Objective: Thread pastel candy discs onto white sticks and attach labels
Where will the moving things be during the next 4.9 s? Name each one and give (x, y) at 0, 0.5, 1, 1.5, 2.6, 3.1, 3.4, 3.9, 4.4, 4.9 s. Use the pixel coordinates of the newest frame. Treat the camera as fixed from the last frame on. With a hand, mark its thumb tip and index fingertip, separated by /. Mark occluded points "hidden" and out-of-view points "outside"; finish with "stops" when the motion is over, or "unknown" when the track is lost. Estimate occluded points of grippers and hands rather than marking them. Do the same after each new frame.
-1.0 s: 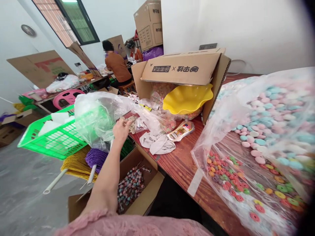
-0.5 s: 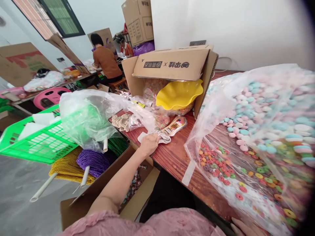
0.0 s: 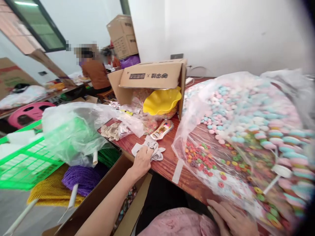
white work gloves: (152, 149) (147, 144) (151, 146) stops
large clear bag of pastel candy: (234, 134) (234, 134) (234, 134) (238, 129) (238, 121) (229, 122) (231, 120) (232, 118) (229, 117) (245, 119)
left hand: (148, 157)/(152, 153) (150, 144)/(147, 142) (156, 149)/(147, 137) (228, 216)/(223, 214) unknown

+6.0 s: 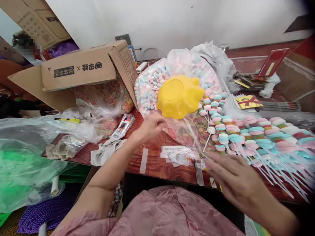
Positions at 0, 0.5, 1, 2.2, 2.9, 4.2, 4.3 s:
gold twist tie: hidden (223, 184) hidden hidden hidden (249, 176) (255, 179)
left hand: (167, 126)/(167, 127) (185, 162)/(187, 161) (180, 157)/(183, 157) (184, 158)/(183, 158) (179, 157)/(178, 160) stops
right hand: (220, 171)/(206, 161) (231, 192)/(224, 186) (291, 179)/(291, 172) (225, 174)/(215, 168) (213, 166)/(208, 164) (243, 170)/(244, 172) (253, 169)/(252, 171)

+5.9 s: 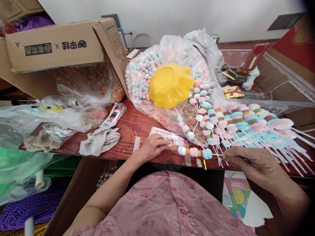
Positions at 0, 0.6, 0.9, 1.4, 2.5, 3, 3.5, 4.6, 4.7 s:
pastel candy skewer: (198, 153) (196, 152) (191, 153) (191, 154) (176, 149) (175, 144) (174, 156) (172, 151) (171, 155)
clear printed candy wrapper: (168, 140) (169, 140) (169, 141) (172, 153) (169, 149) (168, 144) (168, 157) (169, 151) (166, 156)
gold twist tie: (224, 157) (220, 155) (212, 160) (216, 159) hidden hidden (184, 157) hidden hidden
left hand: (169, 147)/(170, 145) (170, 150)/(171, 147) (171, 149)/(172, 149) (174, 156)/(178, 153) (176, 154)/(174, 149) (169, 154)/(168, 143) (172, 182)/(162, 162) (178, 148)/(179, 149) (181, 150)/(179, 152)
right hand: (226, 157)/(226, 161) (227, 150)/(233, 151) (226, 158)/(220, 156) (225, 157)/(217, 157) (199, 153)/(197, 161) (192, 146)/(190, 152) (196, 155)/(190, 162) (192, 149)/(186, 155) (188, 148)/(180, 154)

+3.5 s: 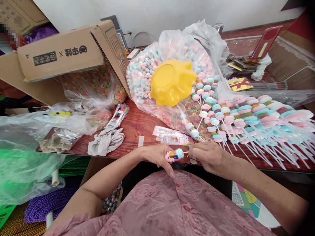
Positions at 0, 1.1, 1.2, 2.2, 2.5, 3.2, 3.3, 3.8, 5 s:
pastel candy skewer: (177, 154) (175, 149) (174, 154) (176, 143) (169, 150) (161, 151) (159, 151) (169, 146) (166, 154)
clear printed candy wrapper: (171, 156) (172, 150) (169, 154) (176, 146) (168, 155) (158, 156) (156, 156) (168, 147) (163, 159)
gold twist tie: (188, 155) hidden hidden (176, 137) (182, 130) (177, 137) (177, 146) (175, 143) (172, 143)
left hand: (175, 181)/(165, 160) (181, 147)/(183, 147) (184, 148)/(182, 150) (177, 139)/(180, 141) (175, 137)/(175, 145) (168, 139)/(166, 148) (167, 141)/(167, 148) (174, 149)/(177, 147) (171, 146)/(173, 146)
right hand: (200, 153)/(194, 160) (195, 146)/(189, 153) (191, 146)/(183, 152) (181, 137)/(175, 139) (181, 131)/(181, 134) (180, 137)/(176, 140) (181, 144)/(174, 148) (180, 139)/(179, 146) (184, 143)/(176, 141)

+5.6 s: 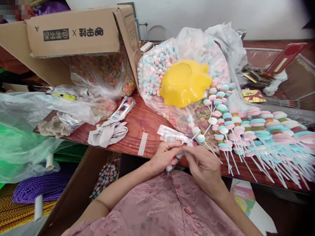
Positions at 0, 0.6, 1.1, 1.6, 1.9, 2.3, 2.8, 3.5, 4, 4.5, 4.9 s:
pastel candy skewer: (176, 159) (176, 160) (179, 154) (172, 168) (170, 175) (177, 172) (184, 143) (135, 167) hidden hidden hidden
pastel candy skewer: (198, 134) (198, 134) (198, 134) (198, 134) (198, 134) (198, 134) (198, 134) (198, 134) (198, 134) (203, 132) (227, 136)
clear printed candy wrapper: (173, 163) (173, 165) (178, 155) (165, 168) (163, 170) (170, 168) (182, 135) hidden hidden hidden hidden
gold twist tie: hidden hidden (184, 146) (183, 163) (184, 174) (186, 178) (188, 156) hidden hidden hidden hidden
left hand: (184, 147)/(184, 150) (184, 151)/(183, 156) (184, 148)/(183, 154) (185, 171)/(183, 170) (183, 186)/(184, 174) (175, 172)/(177, 165) (191, 151)/(194, 156) (130, 169)/(140, 165) (173, 155)/(176, 153) (180, 145)/(179, 146) (180, 145)/(180, 148)
right hand: (191, 153)/(184, 149) (185, 153)/(177, 148) (185, 152)/(184, 154) (193, 170)/(186, 174) (196, 181)/(181, 181) (193, 181)/(186, 183) (191, 150)/(192, 159) (141, 167)/(140, 178) (196, 153)/(191, 152) (218, 146)/(212, 144) (240, 156)/(237, 152)

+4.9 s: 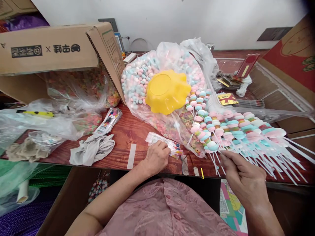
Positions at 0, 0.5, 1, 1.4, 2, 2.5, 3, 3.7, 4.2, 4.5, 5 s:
pastel candy skewer: (206, 140) (201, 147) (226, 137) (208, 141) (200, 142) (190, 148) (185, 144) (203, 161) (196, 162) (193, 165) (186, 161)
clear printed candy wrapper: (166, 145) (164, 148) (171, 151) (171, 151) (171, 151) (171, 151) (171, 151) (167, 149) (167, 149) (167, 150) (172, 151)
small pastel candy disc: hidden hidden hidden (176, 125) (185, 129) (178, 137) (176, 134) (189, 150) (179, 151) (176, 157) (172, 153)
left hand: (168, 152)/(168, 155) (162, 153)/(164, 152) (184, 125)/(185, 127) (175, 127)/(174, 128) (188, 135)/(190, 129) (182, 139)/(184, 139) (177, 137)/(177, 129) (167, 148)/(166, 152) (169, 150)/(168, 152) (170, 152)/(169, 155) (170, 156)/(175, 146)
right hand: (221, 158)/(218, 153) (221, 162)/(217, 156) (240, 154)/(239, 148) (225, 157)/(222, 153) (216, 158)/(213, 153) (206, 166)/(201, 160) (202, 160)/(195, 156) (221, 178)/(219, 175) (214, 179)/(211, 175) (213, 178)/(208, 175) (206, 173)/(200, 171)

